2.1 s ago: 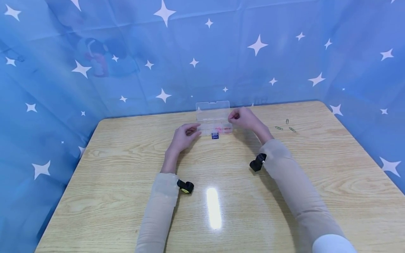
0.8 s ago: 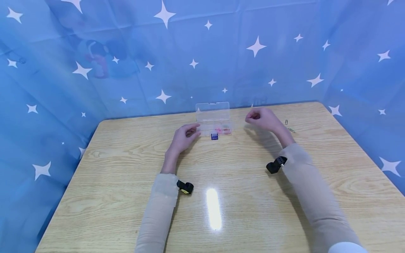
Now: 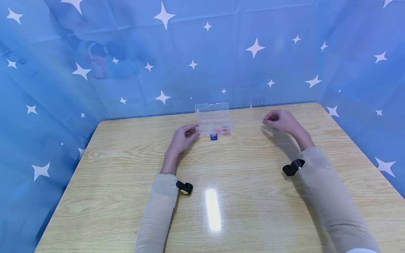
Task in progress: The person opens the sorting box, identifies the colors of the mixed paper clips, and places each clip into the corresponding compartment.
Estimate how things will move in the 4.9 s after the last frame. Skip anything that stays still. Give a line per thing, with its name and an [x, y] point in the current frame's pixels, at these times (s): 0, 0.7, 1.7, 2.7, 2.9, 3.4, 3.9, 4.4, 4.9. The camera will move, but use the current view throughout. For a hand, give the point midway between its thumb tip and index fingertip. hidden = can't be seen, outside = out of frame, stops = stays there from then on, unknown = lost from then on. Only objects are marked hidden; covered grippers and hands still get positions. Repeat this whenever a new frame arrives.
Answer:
green paper clip: [277, 129] [277, 129] [277, 128] [259, 121] [254, 120] [241, 120] [229, 121] [225, 124] [225, 127]
right hand: [269, 122] [282, 126] [285, 129] [267, 121] [262, 121] [248, 121] [237, 121] stops

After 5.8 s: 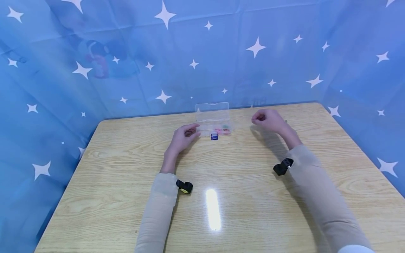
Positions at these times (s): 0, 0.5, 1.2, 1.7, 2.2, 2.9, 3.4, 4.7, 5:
green paper clip: [291, 131] [291, 131] [291, 131] [291, 131] [291, 130] [290, 128] [281, 125] [246, 118] [240, 119]
right hand: [258, 120] [270, 120] [286, 122] [295, 126] [299, 131] [298, 131] [289, 128] [254, 120] [246, 120]

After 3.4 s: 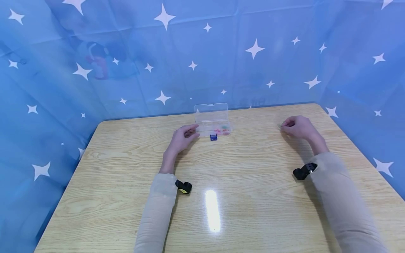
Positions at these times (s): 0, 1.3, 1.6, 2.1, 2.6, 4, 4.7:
green paper clip: [280, 126] [245, 119] [238, 119] [227, 120] [224, 122] hidden hidden
right hand: [287, 128] [253, 120] [245, 120] [235, 121] [232, 121] [256, 121] [274, 120]

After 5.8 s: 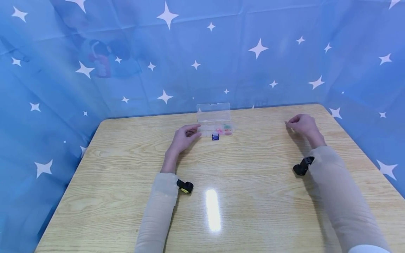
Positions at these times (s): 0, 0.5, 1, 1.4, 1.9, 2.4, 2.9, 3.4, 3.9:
green paper clip: [287, 124] [286, 123] [282, 122] [276, 120] [264, 118] [247, 117] [235, 119] [228, 121] [227, 126]
right hand: [294, 124] [294, 125] [289, 124] [283, 121] [271, 119] [255, 118] [242, 119] [235, 121] unknown

